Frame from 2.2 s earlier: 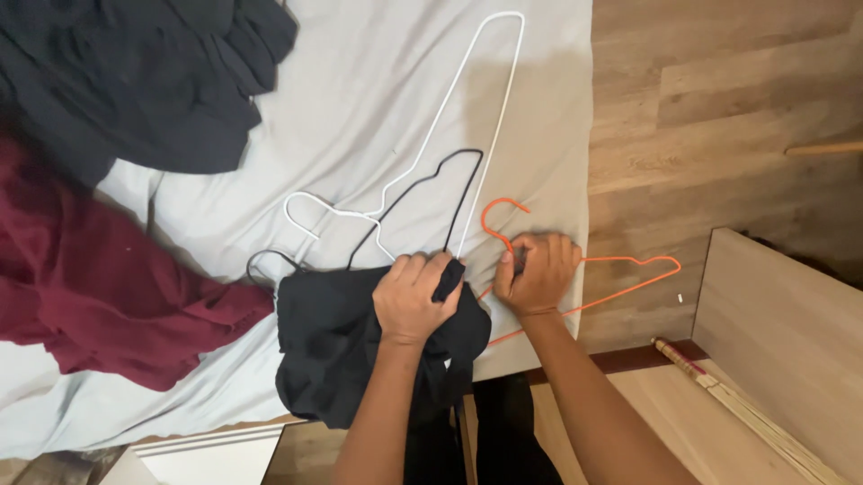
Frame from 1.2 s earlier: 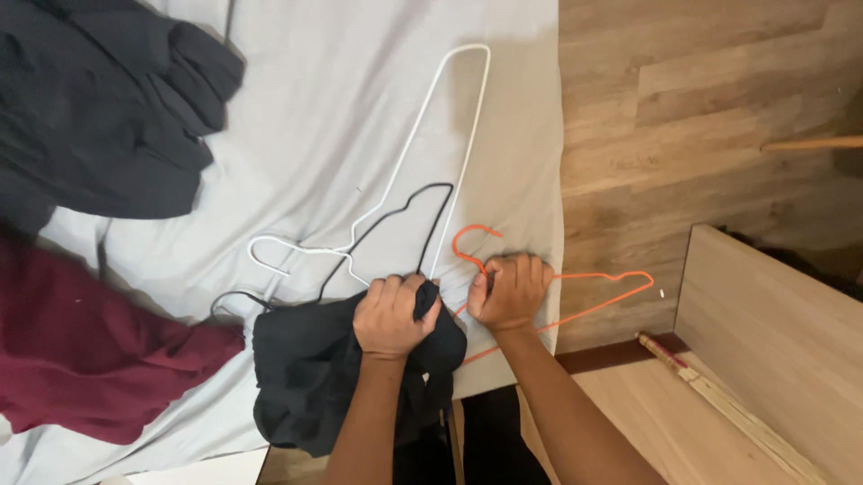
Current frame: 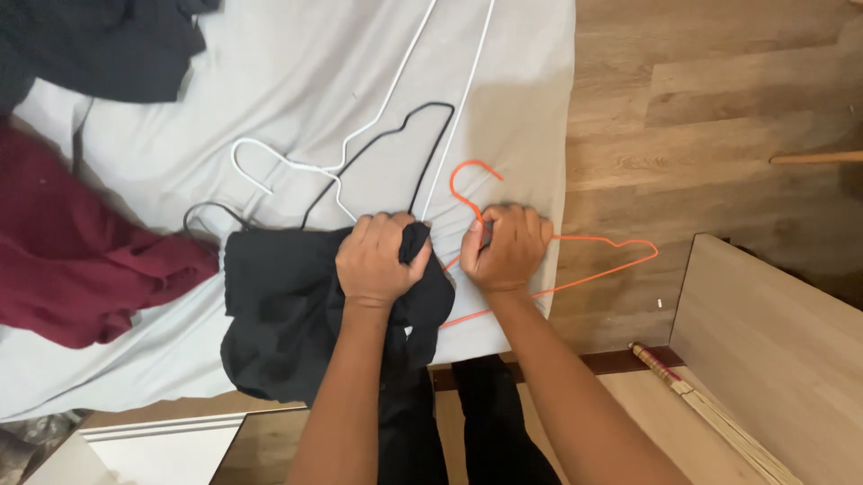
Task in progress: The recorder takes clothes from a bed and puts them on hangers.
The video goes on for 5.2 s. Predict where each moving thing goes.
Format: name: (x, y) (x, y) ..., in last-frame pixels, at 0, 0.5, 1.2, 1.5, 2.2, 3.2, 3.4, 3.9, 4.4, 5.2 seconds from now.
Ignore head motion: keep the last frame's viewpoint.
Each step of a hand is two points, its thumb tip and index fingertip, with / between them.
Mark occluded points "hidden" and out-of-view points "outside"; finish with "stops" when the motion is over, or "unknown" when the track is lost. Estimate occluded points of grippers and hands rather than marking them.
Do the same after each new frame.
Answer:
orange hanger: (515, 259) (531, 277) (542, 320) (545, 337) outside hidden hidden hidden hidden hidden
black collared shirt with white stripes: (321, 310) (320, 325) (328, 368) (337, 370) (327, 478) hidden hidden hidden hidden hidden
left hand: (425, 229)/(409, 223) (430, 240)/(415, 236) (521, 331)/(512, 307) (538, 330)/(533, 316) (526, 424)/(528, 401) unknown
right hand: (477, 220)/(486, 218) (486, 225)/(499, 224) (532, 289)/(528, 275) (541, 305)/(535, 292) (566, 475)/(565, 449) unknown

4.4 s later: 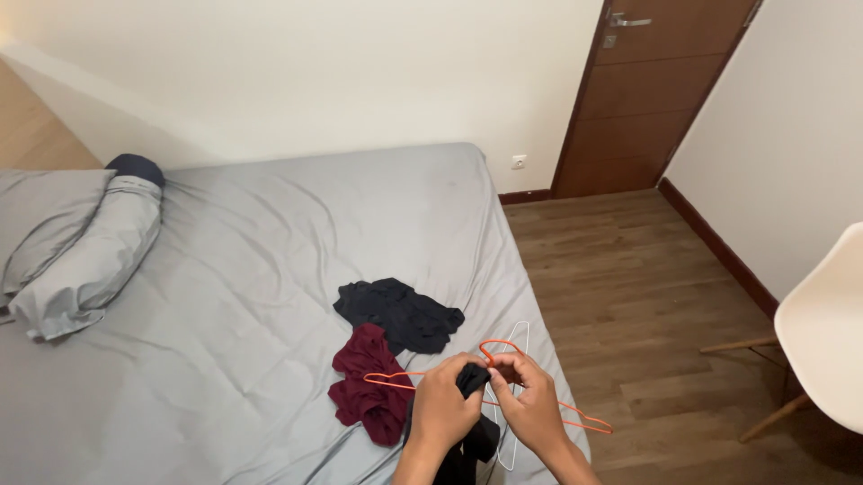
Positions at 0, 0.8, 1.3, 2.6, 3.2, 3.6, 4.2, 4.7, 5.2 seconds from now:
orange hanger: (489, 387) (484, 370) (485, 326) (477, 316) (503, 326) (491, 328) (464, 321) (476, 322) (479, 319)
black collared shirt with white stripes: (461, 431) (447, 412) (430, 386) (458, 376) (416, 359) (407, 363) (416, 370) (424, 373) (416, 370)
left hand: (482, 380)/(480, 365) (461, 353)/(459, 338) (447, 317)/(442, 304) (461, 312)/(458, 306) (383, 293)/(388, 295) (382, 294)/(385, 294) (421, 303)/(423, 302) (433, 326)/(430, 312) (416, 325)/(410, 323)
right hand: (494, 371)/(490, 363) (496, 353)/(498, 344) (506, 314)/(502, 305) (479, 314)/(475, 305) (496, 312)/(491, 305) (484, 318)/(478, 306) (460, 318)/(454, 303) (468, 315)/(459, 308) (472, 316)/(466, 313)

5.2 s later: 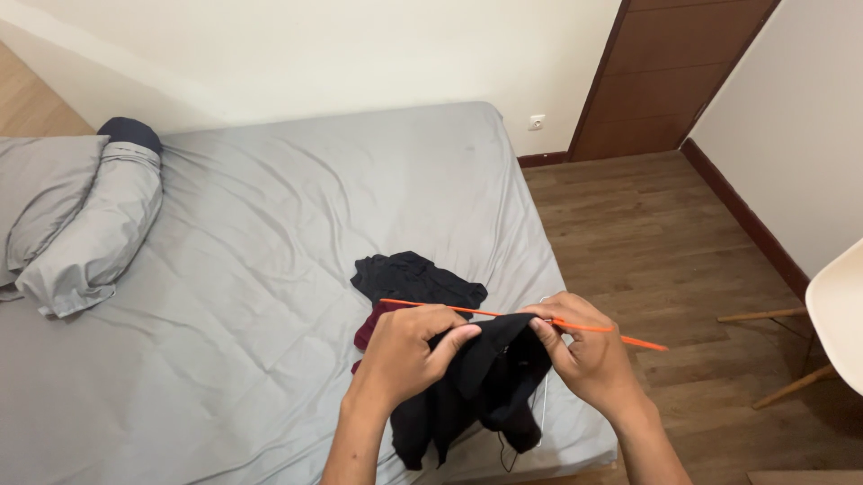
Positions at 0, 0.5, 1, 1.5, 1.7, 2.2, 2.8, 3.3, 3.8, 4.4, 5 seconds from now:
orange hanger: (539, 322) (563, 311) (568, 315) (565, 324) (564, 325) (540, 335) (542, 333) (592, 333) (628, 333) (619, 347) (600, 354)
black collared shirt with white stripes: (472, 380) (467, 375) (465, 377) (478, 381) (481, 383) (495, 399) (496, 396) (456, 385) (440, 376) (446, 381) (452, 385)
left hand: (473, 332)/(464, 328) (435, 352)/(404, 342) (433, 324)/(415, 321) (446, 328)/(438, 322) (450, 336)/(441, 318) (512, 364)/(497, 337) (501, 344)/(501, 336) (456, 321)/(457, 313) (436, 302)/(431, 300) (451, 316)/(445, 307) (463, 327)/(460, 315)
right hand: (531, 319)/(523, 314) (561, 309)/(553, 303) (568, 310)/(558, 304) (558, 317)/(551, 310) (556, 318)/(549, 311) (533, 329)/(528, 321) (533, 329)/(527, 320) (591, 328)/(585, 324) (651, 327)/(646, 325) (633, 336)/(626, 338) (608, 342)/(603, 336)

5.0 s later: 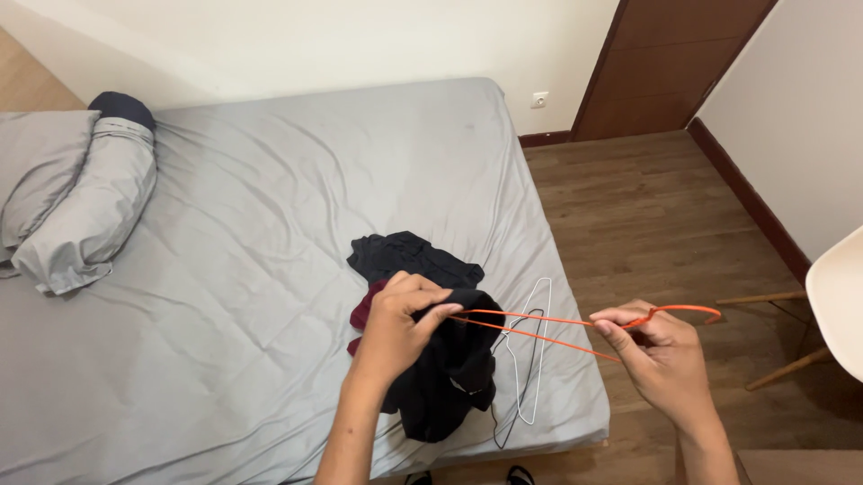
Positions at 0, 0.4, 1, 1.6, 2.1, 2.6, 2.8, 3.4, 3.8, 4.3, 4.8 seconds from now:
orange hanger: (593, 334) (617, 325) (606, 334) (602, 338) (594, 338) (591, 341) (587, 341) (590, 345) (597, 341) (587, 338) (564, 344)
black collared shirt with white stripes: (442, 364) (433, 354) (433, 356) (433, 360) (440, 368) (461, 372) (472, 376) (475, 378) (480, 375) (478, 374) (467, 377)
left hand: (454, 306)/(451, 294) (427, 289)/(426, 279) (431, 288)/(434, 280) (435, 295)/(435, 289) (454, 315)/(446, 309) (481, 322)/(474, 311) (494, 329)/(485, 318) (491, 325)/(485, 316) (495, 326)/(483, 307) (494, 333)/(496, 313) (508, 337)/(511, 322)
right hand: (602, 322)/(597, 316) (644, 310)/(638, 305) (634, 313)/(624, 314) (627, 315)/(618, 319) (613, 321)/(605, 321) (604, 319)/(597, 317) (596, 320)/(591, 317) (592, 317)/(586, 313) (586, 315)/(587, 308) (578, 315)/(580, 306) (557, 324)/(556, 316)

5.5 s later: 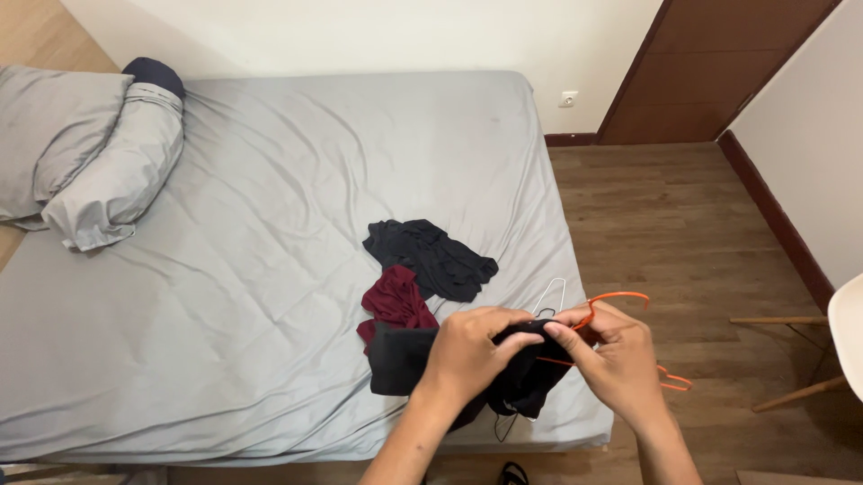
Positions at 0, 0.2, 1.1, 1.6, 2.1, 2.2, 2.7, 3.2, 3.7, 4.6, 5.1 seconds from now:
orange hanger: (566, 344) (595, 338) (608, 335) (616, 330) (622, 332) (623, 332) (623, 331) (633, 333) (614, 335) (557, 343) (520, 327)
black collared shirt with white stripes: (485, 369) (500, 361) (495, 353) (496, 344) (497, 342) (498, 343) (492, 342) (499, 346) (504, 351) (471, 368) (455, 364)
left hand: (532, 334)/(528, 316) (485, 322)/(483, 308) (441, 309)/(449, 303) (434, 316)/(424, 281) (441, 309)/(422, 289) (436, 309)/(423, 288) (419, 301)/(426, 283) (425, 305)/(432, 288) (457, 313)/(457, 283) (522, 341)/(523, 334) (489, 322)/(496, 311)
right hand: (554, 326)/(556, 320) (582, 314)/(584, 311) (600, 313)/(599, 308) (608, 301)/(609, 297) (614, 300)/(613, 297) (614, 300)/(614, 298) (621, 303)/(623, 298) (626, 305)/(626, 299) (603, 313)/(604, 306) (552, 330)/(549, 309) (559, 317)/(554, 303)

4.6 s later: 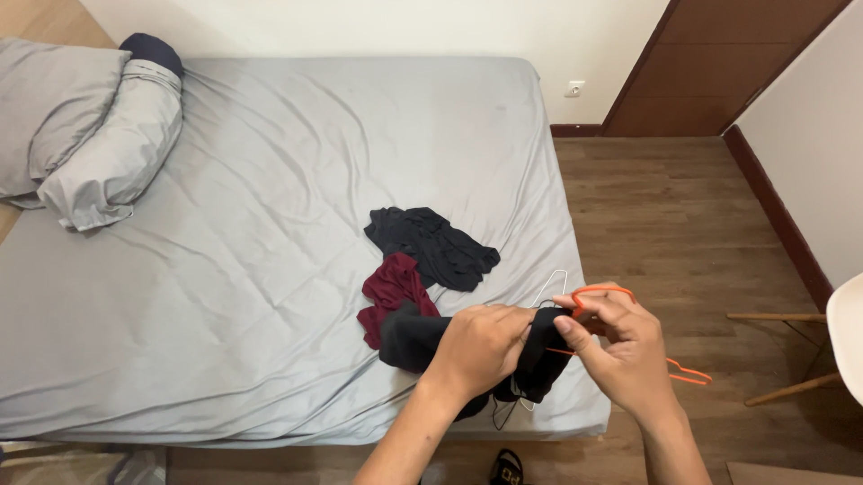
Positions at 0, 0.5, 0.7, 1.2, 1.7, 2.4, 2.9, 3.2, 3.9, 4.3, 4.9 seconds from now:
orange hanger: (566, 334) (528, 317) (518, 309) (482, 307) (434, 304) (361, 312) (327, 312) (316, 307) (333, 298) (322, 286) (342, 277)
black collared shirt with white stripes: (479, 357) (462, 353) (451, 346) (420, 333) (358, 314) (294, 312) (308, 327) (311, 329) (324, 325) (338, 318) (344, 309)
left hand: (530, 332)/(532, 324) (497, 312)/(505, 301) (485, 304)/(494, 292) (456, 299)/(462, 287) (414, 290)/(416, 284) (346, 300)/(356, 286) (311, 302)/(313, 295) (296, 293)/(300, 286) (287, 281)/(300, 265) (304, 274)/(309, 260) (328, 254)/(333, 239)
right hand: (561, 321)/(558, 300) (569, 308)/(564, 293) (570, 304)/(565, 295) (541, 296)/(531, 289) (498, 302)/(486, 283) (436, 313)/(433, 307) (437, 306)/(435, 311) (455, 303)/(456, 306) (473, 319)/(466, 328) (496, 282)/(490, 282) (519, 263)/(515, 263)

